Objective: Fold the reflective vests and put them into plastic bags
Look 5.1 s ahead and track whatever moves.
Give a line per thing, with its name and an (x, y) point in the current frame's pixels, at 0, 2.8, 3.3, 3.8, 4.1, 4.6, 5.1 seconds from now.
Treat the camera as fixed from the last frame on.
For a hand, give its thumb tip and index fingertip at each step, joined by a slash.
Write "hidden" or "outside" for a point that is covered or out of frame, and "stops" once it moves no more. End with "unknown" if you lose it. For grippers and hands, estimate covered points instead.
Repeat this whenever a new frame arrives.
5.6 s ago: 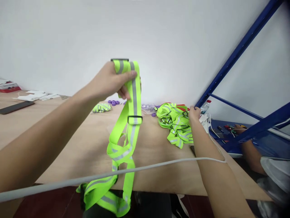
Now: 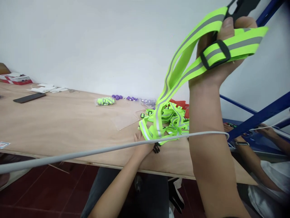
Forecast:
neon green reflective strap vest: (181, 76) (131, 133) (124, 133) (123, 136) (130, 131) (131, 133) (131, 135)
left hand: (156, 140)/(155, 130) (79, 111)/(80, 111) (103, 127)/(103, 127) (118, 144)/(121, 144) (115, 152)/(122, 151) (118, 156)/(122, 141) (111, 151)/(106, 153)
right hand: (227, 20)/(232, 30) (181, 121)/(185, 118) (162, 127)/(161, 122) (132, 143)/(127, 146) (147, 119)/(146, 112) (142, 150)/(141, 147) (157, 147)/(155, 149)

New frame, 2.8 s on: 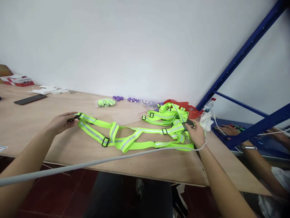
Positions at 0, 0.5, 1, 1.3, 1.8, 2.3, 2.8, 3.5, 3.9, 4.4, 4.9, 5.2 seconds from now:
neon green reflective strap vest: (132, 137) (124, 137) (123, 140) (130, 135) (132, 137) (131, 139) (136, 124) (148, 103) (151, 99) (153, 111) (149, 119) (149, 116)
left hand: (78, 114)/(79, 113) (102, 130)/(102, 130) (118, 149)/(121, 149) (115, 158)/(122, 156) (118, 162)/(123, 145) (110, 157)/(106, 159) (89, 100)/(96, 114) (126, 37)/(129, 57) (126, 36)/(129, 44) (132, 32)/(131, 17) (140, 71)/(139, 68) (134, 69)/(134, 70)
right hand: (185, 124)/(188, 120) (165, 130)/(164, 125) (133, 147)/(128, 150) (149, 121)/(147, 114) (143, 155)/(142, 152) (159, 151)/(157, 153) (176, 118)/(176, 127) (191, 61)/(186, 55) (203, 56)/(209, 47) (225, 50)/(238, 42) (184, 71)/(181, 70) (189, 69)/(183, 73)

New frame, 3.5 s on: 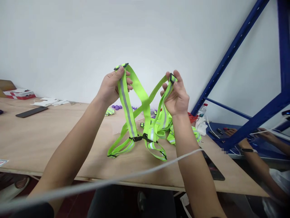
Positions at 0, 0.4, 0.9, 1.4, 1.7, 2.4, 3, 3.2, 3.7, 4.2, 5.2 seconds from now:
neon green reflective strap vest: (144, 112) (146, 109) (148, 118) (145, 126) (146, 123) (149, 121) (141, 146) stops
left hand: (124, 62)/(127, 75) (125, 65)/(127, 68) (129, 66)/(128, 55) (136, 87)/(136, 84) (132, 86)/(131, 86) (109, 57)/(116, 73) (134, 116)/(133, 115) (132, 120)/(133, 118) (133, 181)/(142, 165) (128, 174)/(137, 159) (119, 170)/(126, 161)
right hand: (175, 78)/(172, 73) (182, 77)/(187, 69) (193, 76)/(201, 70) (170, 87)/(169, 85) (174, 85)/(171, 87) (192, 69)/(184, 75) (149, 118)/(149, 117) (151, 123)/(151, 118) (158, 132)/(155, 128) (157, 133)/(156, 133) (177, 138)/(175, 136)

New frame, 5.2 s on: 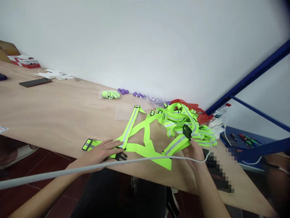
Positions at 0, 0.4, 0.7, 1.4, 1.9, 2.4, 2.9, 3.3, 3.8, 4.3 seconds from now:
left hand: (117, 160)/(125, 151) (155, 171)/(165, 159) (159, 169)/(164, 160) unknown
right hand: (187, 138)/(184, 135) (182, 139)/(180, 134) (187, 134)/(187, 131) (193, 134)/(192, 134) (190, 136)/(195, 134) (180, 136)/(181, 136) (174, 137)/(174, 137) (174, 147)/(173, 152) (185, 145)/(184, 145) (200, 144)/(201, 142)

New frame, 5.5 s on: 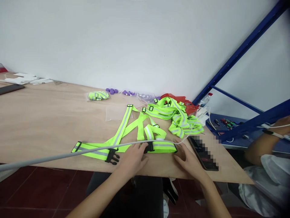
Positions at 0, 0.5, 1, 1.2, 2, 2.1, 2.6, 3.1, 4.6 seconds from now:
neon green reflective strap vest: (138, 134) (138, 135) (138, 137) (139, 137) (140, 141) (141, 140) stops
left hand: (146, 157)/(149, 147) (145, 150)/(149, 141) (141, 158)/(144, 149) (143, 160)/(144, 152) (144, 168)/(147, 160) (144, 169)/(147, 161) (148, 172)/(147, 163) stops
right hand: (175, 153)/(174, 140) (175, 153)/(171, 143) (177, 162)/(169, 149) (169, 150)/(168, 133) (156, 106)/(159, 109) (155, 102)/(158, 105) (148, 104)/(148, 106) (153, 121)/(157, 122) (153, 116)/(151, 113)

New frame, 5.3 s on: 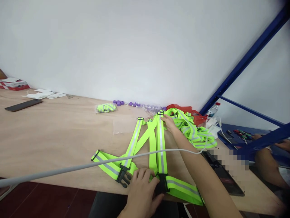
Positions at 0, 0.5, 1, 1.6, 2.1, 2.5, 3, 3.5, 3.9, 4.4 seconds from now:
left hand: (163, 196)/(159, 184) (166, 201)/(161, 180) (115, 181)/(122, 166) (119, 189)/(128, 171) (115, 205)/(128, 185) (116, 198)/(126, 179) (139, 186)/(142, 167) (135, 185)/(137, 165) (134, 183)/(136, 162) (130, 183)/(137, 175)
right hand: (160, 118)/(160, 114) (156, 116)/(157, 116) (150, 150)/(146, 144) (135, 189)/(129, 186) (138, 197)/(133, 197) (139, 197)/(134, 199) (172, 186)/(167, 175) (176, 193)/(170, 173) (177, 191)/(174, 169) (172, 185)/(169, 173)

